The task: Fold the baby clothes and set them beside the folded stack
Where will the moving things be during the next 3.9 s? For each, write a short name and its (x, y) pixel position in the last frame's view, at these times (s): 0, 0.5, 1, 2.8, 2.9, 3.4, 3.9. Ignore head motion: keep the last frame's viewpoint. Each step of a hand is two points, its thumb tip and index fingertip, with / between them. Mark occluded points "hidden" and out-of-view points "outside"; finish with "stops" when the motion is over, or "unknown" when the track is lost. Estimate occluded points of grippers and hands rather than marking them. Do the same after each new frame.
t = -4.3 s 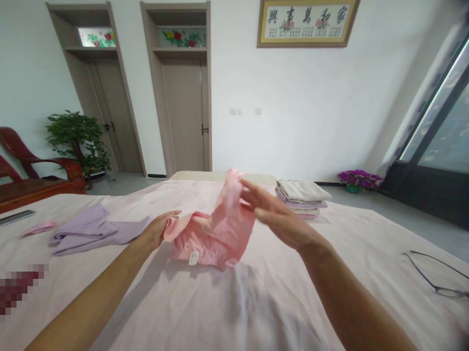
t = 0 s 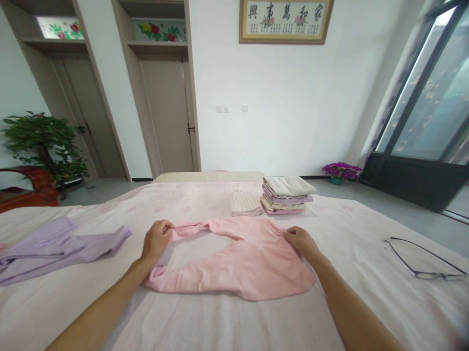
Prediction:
pink baby pants: (248, 259) (245, 262) (244, 258) (235, 263) stops
left hand: (169, 231)/(173, 229) (170, 229)/(167, 229) (170, 206)/(168, 211) unknown

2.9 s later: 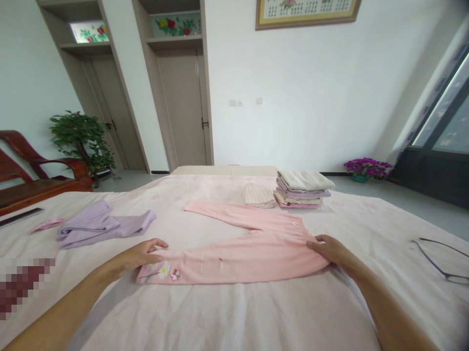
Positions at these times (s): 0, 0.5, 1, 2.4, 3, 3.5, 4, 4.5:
pink baby pants: (249, 252) (251, 252) (251, 252) (251, 252) (253, 250) (254, 249) (241, 251) (241, 261)
left hand: (165, 257)/(167, 251) (171, 251)/(173, 249) (206, 314)/(223, 276) (177, 270)/(187, 248) (190, 209)/(189, 205) (192, 208)/(191, 208) (163, 227)/(162, 225) (149, 266)/(139, 275)
right hand: (308, 243)/(311, 246) (310, 238)/(312, 231) (282, 259)/(275, 239) (297, 246)/(290, 238) (298, 225)/(305, 218) (298, 225)/(304, 229) (306, 226)/(304, 224) (314, 239)/(313, 239)

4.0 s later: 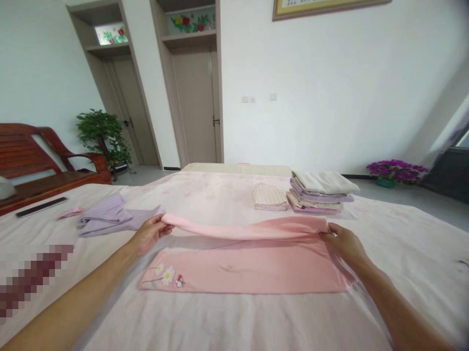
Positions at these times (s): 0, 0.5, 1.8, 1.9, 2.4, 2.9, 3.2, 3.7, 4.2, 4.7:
pink baby pants: (249, 254) (249, 266) (258, 238) (261, 237) (258, 236) stops
left hand: (171, 224)/(170, 221) (155, 262)/(145, 270) (190, 219)/(188, 213) (198, 222)/(198, 217) (245, 248)/(245, 250) (243, 247)/(242, 250) (242, 248)/(241, 252) stops
right hand: (324, 233)/(321, 231) (333, 249)/(332, 249) (335, 231)/(337, 230) (337, 235)/(337, 231) (299, 255)/(303, 263) (300, 254)/(303, 263) (305, 258)/(305, 263) (336, 260)/(324, 257) (341, 263)/(331, 261) (332, 263)/(324, 263)

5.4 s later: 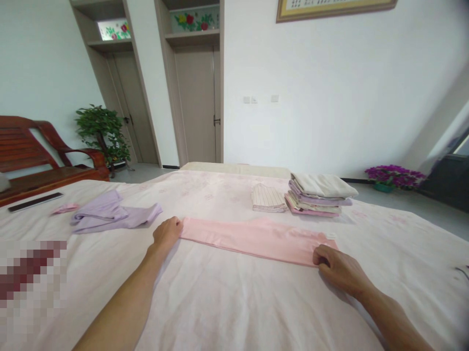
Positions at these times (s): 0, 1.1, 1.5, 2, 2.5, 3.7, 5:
left hand: (181, 222)/(179, 228) (184, 221)/(181, 219) (182, 228)/(178, 229) (187, 225)/(181, 228) (183, 222)/(179, 225) (205, 236)/(204, 221) (269, 217)/(265, 219)
right hand: (328, 266)/(321, 266) (326, 265)/(319, 265) (326, 264)/(320, 265) (326, 264)/(319, 265) (326, 264)/(320, 265) (321, 250)/(314, 245) (332, 245)/(332, 244)

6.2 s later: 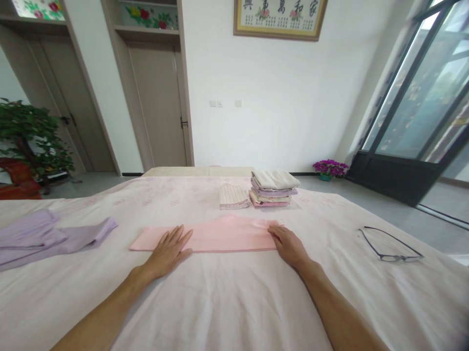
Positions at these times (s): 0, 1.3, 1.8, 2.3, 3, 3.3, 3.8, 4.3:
right hand: (273, 235)/(267, 230) (281, 246)/(276, 248) (285, 242)/(279, 245) (280, 248)/(275, 251) stops

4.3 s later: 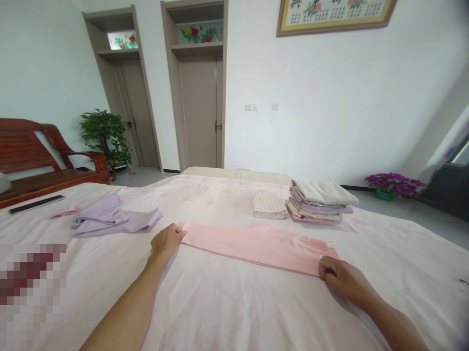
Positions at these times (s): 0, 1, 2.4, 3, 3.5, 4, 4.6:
pink baby pants: (255, 248) (254, 247) (272, 246) (277, 249) (279, 247) (295, 251) (289, 250)
left hand: (184, 231)/(179, 235) (183, 229)/(177, 234) (214, 224)/(209, 214) (235, 247)/(231, 227) (238, 249)/(243, 231) (256, 252)/(265, 247) (253, 259)/(264, 250)
right hand: (331, 277)/(327, 280) (331, 275)/(326, 278) (257, 244)/(251, 242) (241, 235)/(244, 233) (281, 227)/(284, 226) (326, 243)/(327, 251) (329, 251)/(332, 258)

